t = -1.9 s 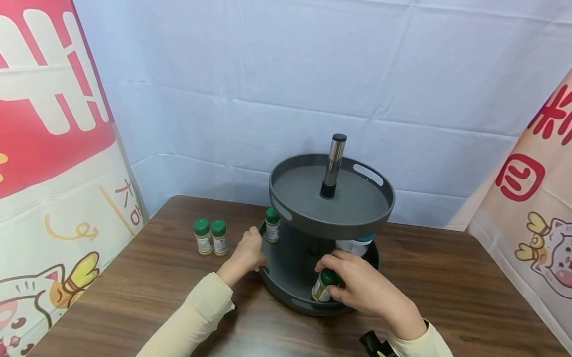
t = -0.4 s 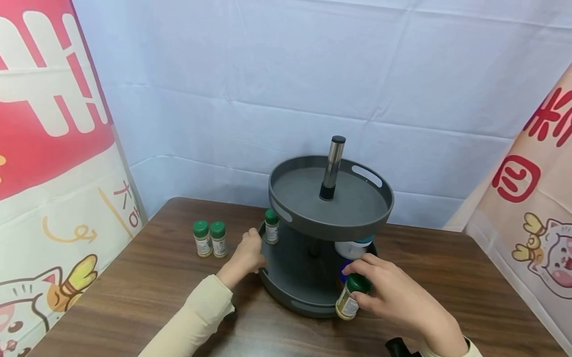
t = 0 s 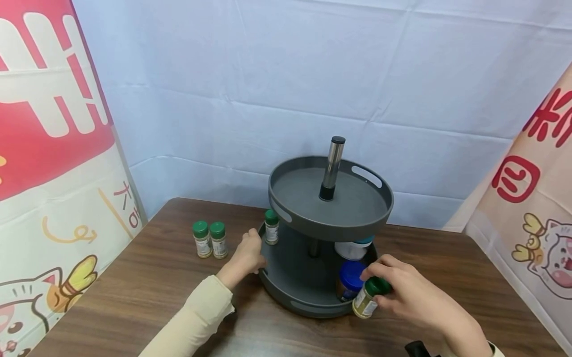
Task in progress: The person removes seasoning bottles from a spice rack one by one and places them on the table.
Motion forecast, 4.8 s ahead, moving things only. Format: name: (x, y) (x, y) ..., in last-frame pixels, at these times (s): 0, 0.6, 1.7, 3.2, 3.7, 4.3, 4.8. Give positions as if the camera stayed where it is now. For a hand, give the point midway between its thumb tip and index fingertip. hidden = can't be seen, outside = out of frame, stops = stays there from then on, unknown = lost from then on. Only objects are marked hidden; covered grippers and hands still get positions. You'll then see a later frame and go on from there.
green-capped spice bottle: (369, 297) (391, 293) (405, 276) (408, 277) stops
right hand: (372, 288) (397, 282) (404, 260) (405, 265) (406, 269) (394, 269) (383, 276)

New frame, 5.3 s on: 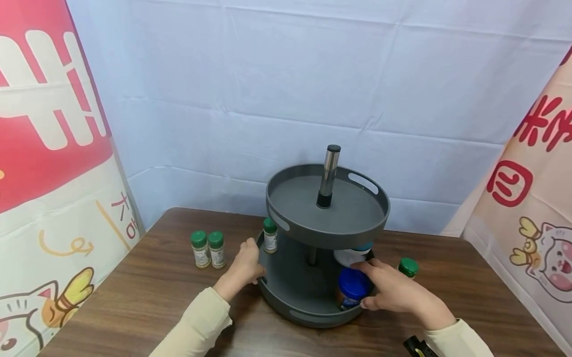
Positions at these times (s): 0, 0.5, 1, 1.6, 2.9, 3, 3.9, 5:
blue-lidded jar: (352, 290) (349, 290) (349, 290) (353, 284) (397, 297) (401, 298) (431, 305) (441, 292)
right hand: (361, 284) (348, 283) (347, 283) (352, 275) (394, 288) (397, 290) (431, 297) (442, 282)

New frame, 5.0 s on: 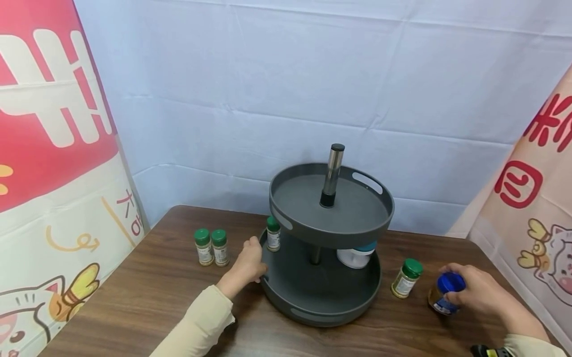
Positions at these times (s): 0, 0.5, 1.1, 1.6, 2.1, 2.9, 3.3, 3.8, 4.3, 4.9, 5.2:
left hand: (267, 252) (267, 252) (267, 251) (272, 251) (291, 263) (317, 306) (314, 312) (311, 312) (303, 307) (289, 298) (280, 291)
right hand: (447, 283) (450, 281) (448, 281) (448, 281) (435, 291) (410, 312) (407, 318) (404, 320) (391, 330) (362, 347) (346, 356)

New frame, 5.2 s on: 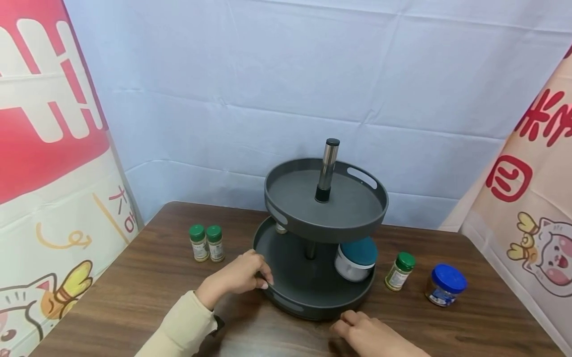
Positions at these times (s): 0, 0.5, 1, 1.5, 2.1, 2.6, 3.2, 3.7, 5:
left hand: (276, 286) (269, 278) (273, 275) (292, 289) (309, 302) (307, 303) (305, 303) (298, 300) (271, 279)
right hand: (341, 349) (335, 354) (340, 349) (364, 332) (383, 308) (390, 306) (387, 314) (372, 329) outside

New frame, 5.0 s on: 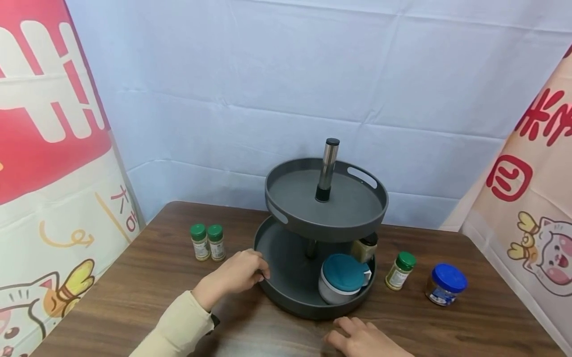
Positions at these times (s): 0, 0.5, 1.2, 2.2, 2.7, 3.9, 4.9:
left hand: (271, 278) (276, 280) (299, 296) (303, 302) (296, 301) (270, 276) (287, 289)
right hand: outside (344, 352) (377, 323) (390, 313) (377, 327) outside (370, 335)

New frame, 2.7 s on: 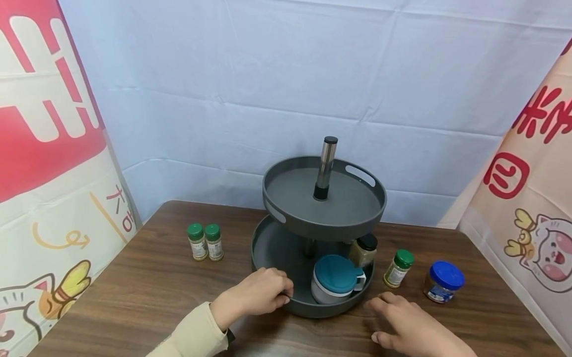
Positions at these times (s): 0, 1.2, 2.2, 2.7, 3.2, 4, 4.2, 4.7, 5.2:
left hand: (295, 300) (268, 276) (285, 289) (286, 294) (283, 291) (271, 281) (271, 281) (272, 266) (268, 270)
right hand: (375, 325) outside (368, 333) (376, 330) (366, 339) (333, 356) (334, 352) (334, 308) (326, 294)

